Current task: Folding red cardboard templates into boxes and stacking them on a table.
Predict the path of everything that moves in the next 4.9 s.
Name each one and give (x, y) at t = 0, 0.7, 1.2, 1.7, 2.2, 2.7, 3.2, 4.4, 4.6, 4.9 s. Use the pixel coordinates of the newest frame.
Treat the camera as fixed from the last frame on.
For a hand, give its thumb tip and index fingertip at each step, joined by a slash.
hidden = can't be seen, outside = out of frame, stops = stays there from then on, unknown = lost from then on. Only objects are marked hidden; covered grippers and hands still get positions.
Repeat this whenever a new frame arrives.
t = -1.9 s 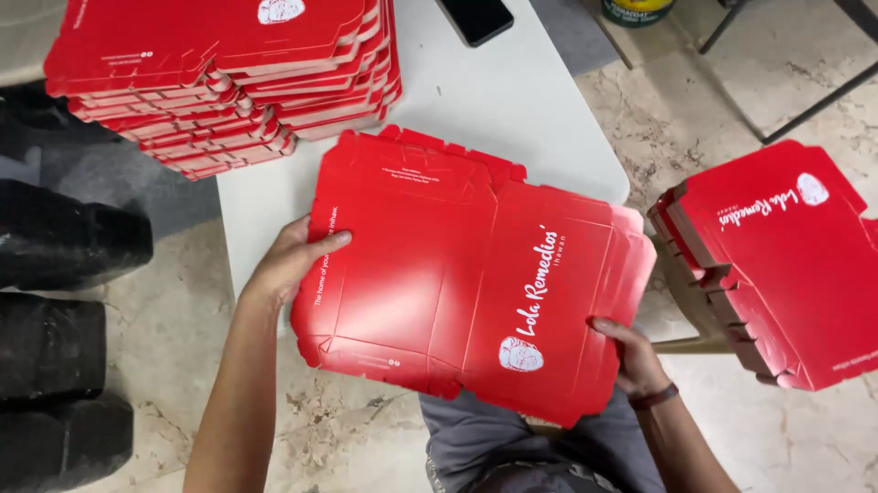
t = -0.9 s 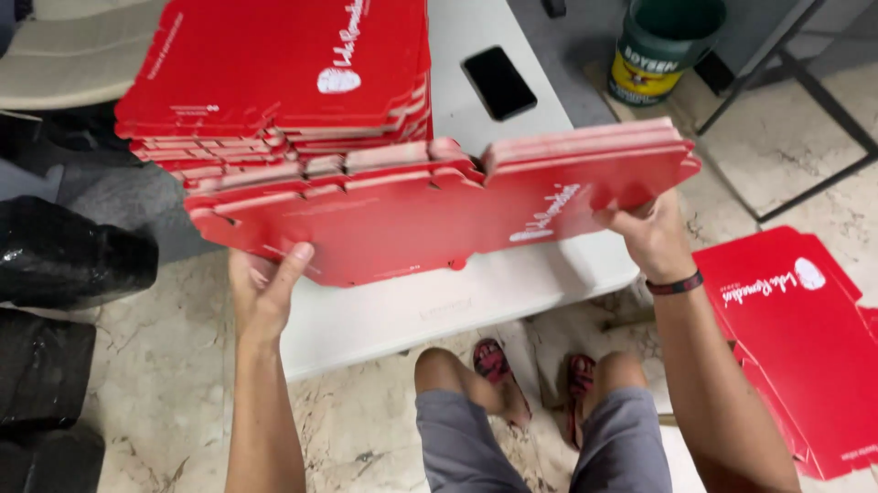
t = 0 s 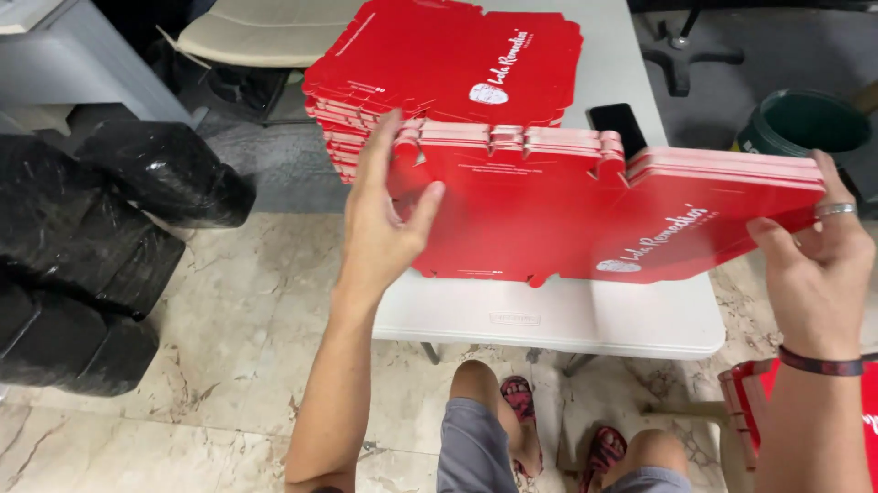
bundle of red cardboard box templates: (590, 208) (575, 198) (641, 421) outside (567, 481) (574, 491) outside outside outside outside
left hand: (435, 192)/(388, 122) (434, 198)/(417, 178) (440, 386)/(434, 366) (549, 418)/(521, 427) (487, 387)/(489, 391) (480, 410)/(467, 388) (643, 478)/(608, 475) (579, 477)/outside (576, 479)/outside (570, 475)/outside
right hand: (762, 230)/(812, 154) (794, 202)/(839, 144) outside (755, 485)/(784, 487) (660, 403)/(666, 416) (643, 418)/(677, 436) outside/(666, 491) outside outside outside

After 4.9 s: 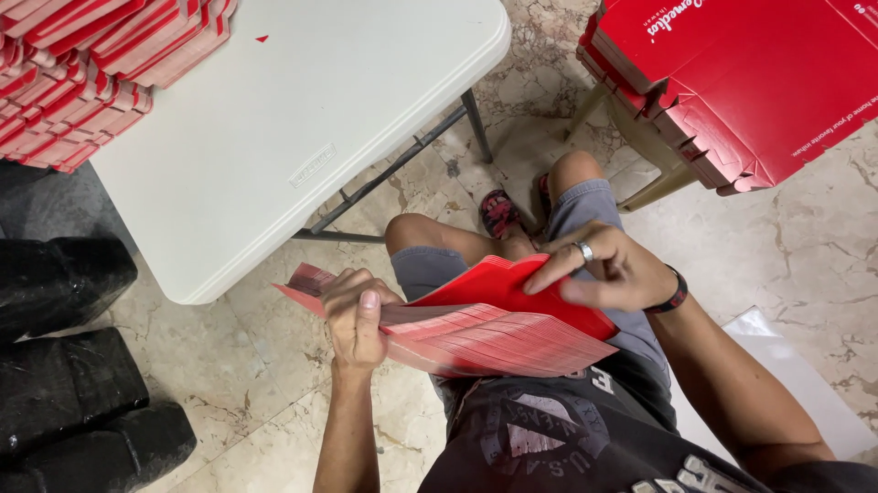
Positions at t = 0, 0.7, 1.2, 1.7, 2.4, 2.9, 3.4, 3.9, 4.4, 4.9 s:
bundle of red cardboard box templates: (457, 323) (450, 327) (452, 325) (448, 325) (442, 324) (441, 319) (440, 318) (439, 317) (436, 317) (432, 315)
right hand: (566, 306)/(532, 288) (556, 292)/(526, 288) (555, 323)/(528, 289) (551, 317)/(522, 293) (529, 287)/(507, 280) (533, 332)/(506, 281) (526, 285)/(501, 281) (521, 330)/(500, 280) (520, 320)/(499, 285) (525, 327)/(488, 272)

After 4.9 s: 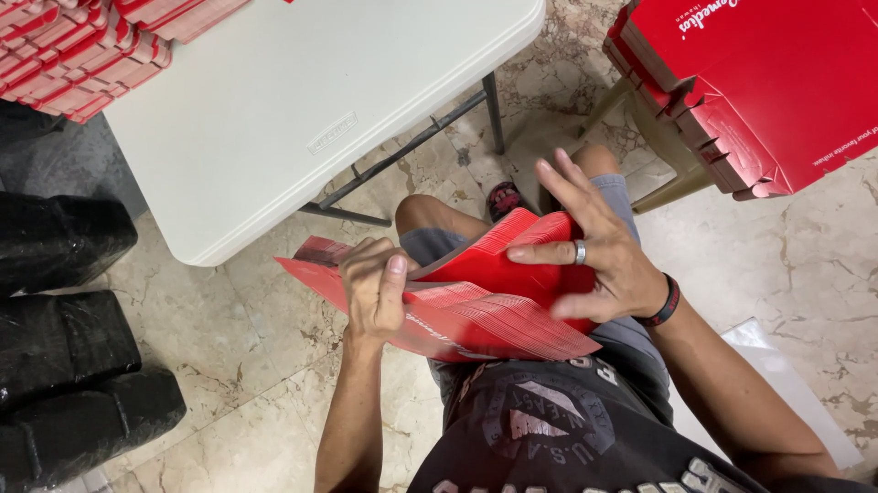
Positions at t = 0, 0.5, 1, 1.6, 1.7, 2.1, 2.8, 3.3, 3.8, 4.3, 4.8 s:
left hand: (398, 260)/(415, 282) (400, 259)/(414, 281) (398, 261)/(413, 282) (397, 261)/(412, 284) (397, 261)/(412, 282) (398, 261)/(413, 283) (401, 258)/(416, 279) (401, 259)/(415, 279) (405, 250)/(420, 273) (408, 252)/(422, 273) (413, 249)/(422, 276)
right hand: (547, 313)/(515, 255) (530, 297)/(520, 259) (530, 334)/(516, 266) (524, 282)/(504, 269) (523, 303)/(506, 268) (521, 320)/(511, 272) (517, 325)/(506, 276) (513, 300)/(505, 274) (508, 321)/(502, 273) (511, 300)/(505, 271) (513, 317)/(503, 279)

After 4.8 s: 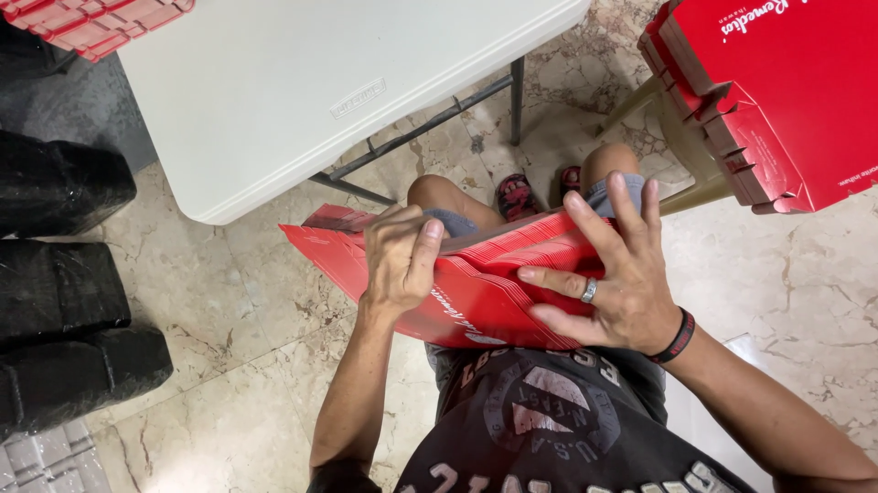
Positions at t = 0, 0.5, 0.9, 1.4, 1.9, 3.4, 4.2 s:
bundle of red cardboard box templates: (460, 281) (462, 263) (479, 256) (472, 259) (488, 249) (512, 259) (536, 256)
single red cardboard box template: hidden hidden hidden (426, 266) (213, 337) (257, 122) (257, 122)
left hand: (435, 226)/(440, 255) (494, 161)/(476, 199) (592, 159)/(560, 183) (518, 174)/(522, 169) (4, 261)/outside (388, 214)/(362, 164) (424, 233)/(422, 222)
right hand: (529, 304)/(524, 265) (560, 246)/(572, 213) (586, 234)/(612, 185) (578, 241)/(601, 196) (580, 229)/(601, 192) (648, 168)/(675, 154) (674, 239)/(675, 229)

